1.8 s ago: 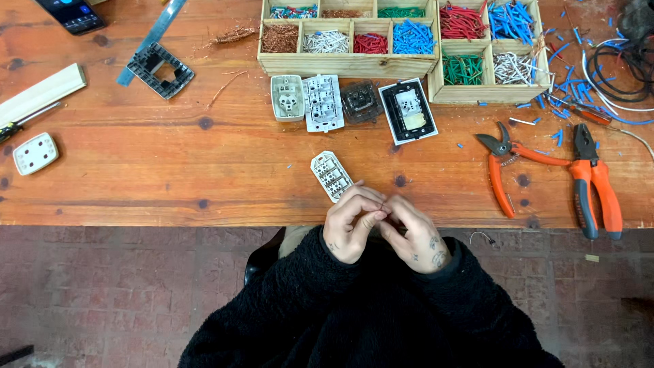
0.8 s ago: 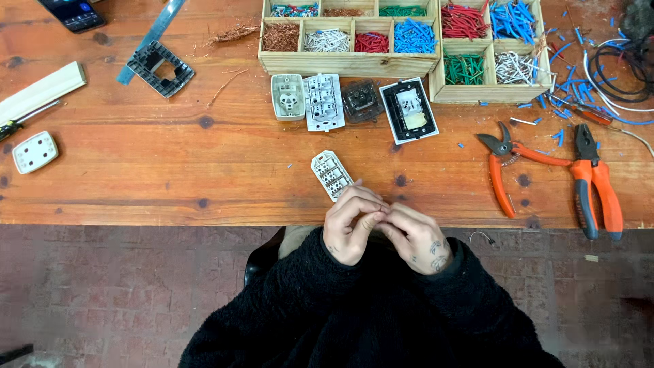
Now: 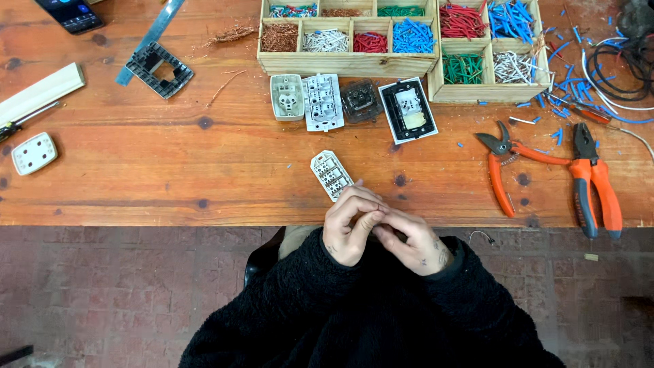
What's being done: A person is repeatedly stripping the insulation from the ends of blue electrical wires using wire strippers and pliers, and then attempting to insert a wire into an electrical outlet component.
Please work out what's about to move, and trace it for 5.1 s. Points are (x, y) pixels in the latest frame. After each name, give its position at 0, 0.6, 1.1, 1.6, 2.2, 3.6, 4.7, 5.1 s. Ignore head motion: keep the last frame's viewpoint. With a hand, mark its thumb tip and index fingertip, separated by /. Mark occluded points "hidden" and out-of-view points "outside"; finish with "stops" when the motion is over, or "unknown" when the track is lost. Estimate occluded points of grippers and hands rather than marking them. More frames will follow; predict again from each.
white triple outlet module: (332, 176) (332, 176) (332, 176) (332, 176) (332, 176) (349, 168) (323, 149) (321, 142)
short blue wire with stripped copper end: hidden hidden hidden (382, 218) (373, 216) (369, 190) (373, 188) (376, 185)
left hand: (382, 210)/(384, 212) (384, 212)/(386, 214) (383, 211)/(387, 212) (379, 209)/(382, 209) (371, 202)/(375, 204) (351, 182)/(311, 146) (311, 152)/(316, 136) (311, 148)/(315, 127)
right hand: (375, 228)/(367, 219) (378, 219)/(382, 220) (378, 218)/(386, 216) (375, 221)/(384, 216) (375, 218)/(373, 214) (365, 194)/(367, 190) (380, 193)/(378, 190) (384, 194)/(379, 188)

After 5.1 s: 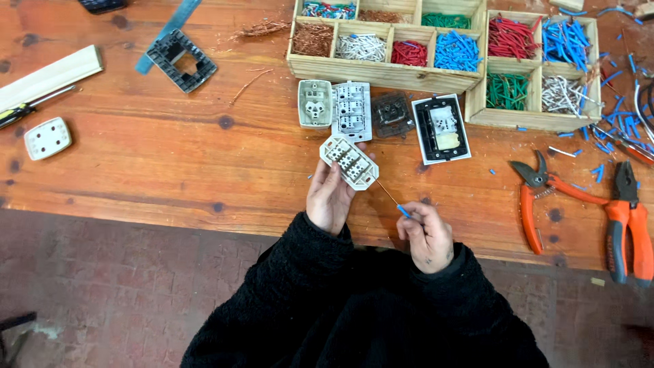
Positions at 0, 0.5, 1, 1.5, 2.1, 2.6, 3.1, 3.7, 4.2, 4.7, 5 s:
white triple outlet module: (349, 163) (351, 167) (355, 171) (357, 170) (358, 171) (357, 172) (359, 173) (368, 180) (361, 175) (352, 181) (352, 181)
short blue wire with stripped copper end: (399, 206) (402, 210) (397, 215) (394, 216) (392, 216) (392, 216) (397, 218) (401, 222) (400, 213) (398, 224) (396, 232)
left hand: (337, 165)/(341, 140) (340, 167)/(346, 143) (344, 170)/(351, 148) (351, 175)/(352, 149) (353, 177)/(349, 148) (352, 176)/(348, 148) (358, 183)/(346, 148) (369, 196)/(358, 157) (365, 187)/(351, 151) (349, 201)/(346, 185) (396, 234)/(400, 229)
right hand: (407, 218)/(401, 210) (411, 217)/(404, 215) (403, 222)/(403, 219) (398, 223)/(400, 221) (397, 221)/(398, 221) (397, 222)/(397, 221) (393, 219)/(390, 208) (388, 212)/(389, 209) (397, 211)/(396, 209) (406, 224)/(396, 222) (399, 232)/(386, 231)

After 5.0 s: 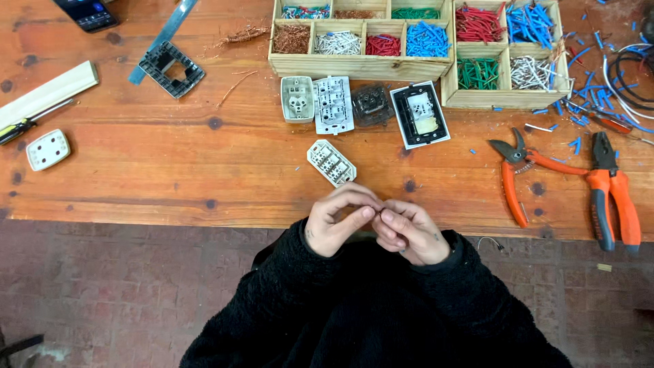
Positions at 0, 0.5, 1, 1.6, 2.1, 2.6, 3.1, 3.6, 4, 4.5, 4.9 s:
short blue wire with stripped copper end: (382, 213) (378, 227) (370, 223) (370, 218) (373, 220) (373, 221) (376, 217) (379, 217) (375, 218) (373, 221) (379, 219)
left hand: (377, 211)/(381, 206) (362, 202)/(362, 200) (360, 198)/(360, 198) (357, 194)/(362, 188) (374, 205)/(376, 207) (372, 202)/(375, 208) (366, 194)/(371, 196) (379, 206)/(383, 205) stops
right hand: (385, 213)/(372, 213) (384, 225)/(376, 240) (367, 230)/(373, 227) (374, 225)/(366, 223) (371, 228)/(381, 224) (372, 226)/(380, 224) (372, 228)/(376, 220) (381, 222)/(372, 222) (372, 228)/(378, 222) (375, 220)/(370, 223) (377, 223)/(380, 216)

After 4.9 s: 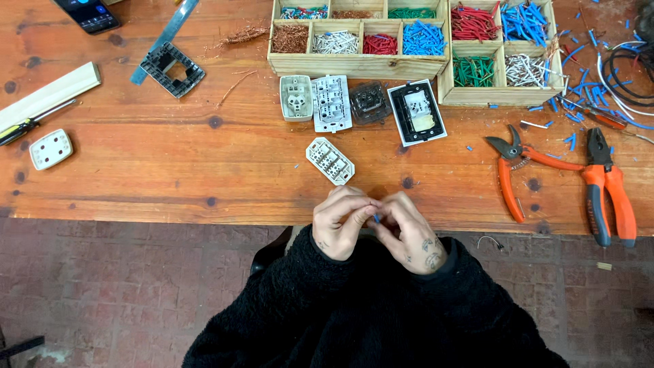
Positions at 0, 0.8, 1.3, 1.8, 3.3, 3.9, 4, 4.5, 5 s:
white triple outlet module: (330, 162) (330, 162) (330, 162) (330, 162) (334, 164) (318, 159) (313, 156) stops
short blue wire with stripped copper end: (376, 217) (371, 218) (372, 227) (372, 220) (397, 197) (366, 190) (361, 188) (379, 183) (370, 174)
left hand: (374, 202)/(379, 205) (373, 203)/(378, 205) (373, 202)/(378, 202) (374, 204)/(379, 204) (348, 178)/(311, 150) (286, 148)/(313, 126) (285, 144)/(311, 122) (303, 155)/(317, 138) (298, 143)/(318, 135)
right hand: (374, 221)/(378, 214) (370, 222)/(377, 220) (376, 231)/(363, 228) (365, 226)/(368, 224) (403, 209)/(389, 198) (366, 194)/(362, 188) (360, 191)/(357, 186) (371, 181)/(366, 178) (373, 179)/(363, 175)

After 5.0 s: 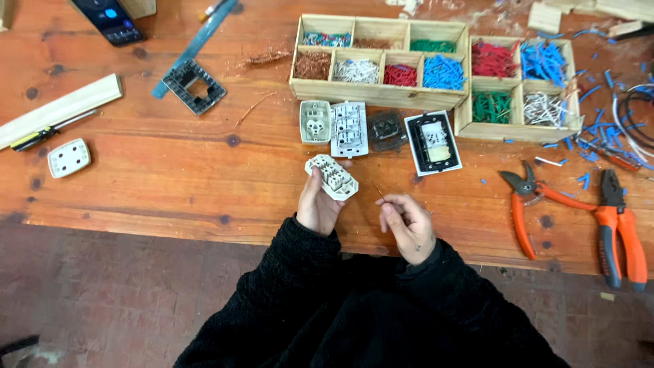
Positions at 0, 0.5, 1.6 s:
short blue wire with stripped copper end: (385, 200) (382, 202) (378, 214)
left hand: (315, 166)/(335, 158) (330, 174)/(337, 161) (332, 180)/(336, 157)
right hand: (388, 206)/(378, 201) (386, 209)/(378, 206) (374, 213)/(370, 212)

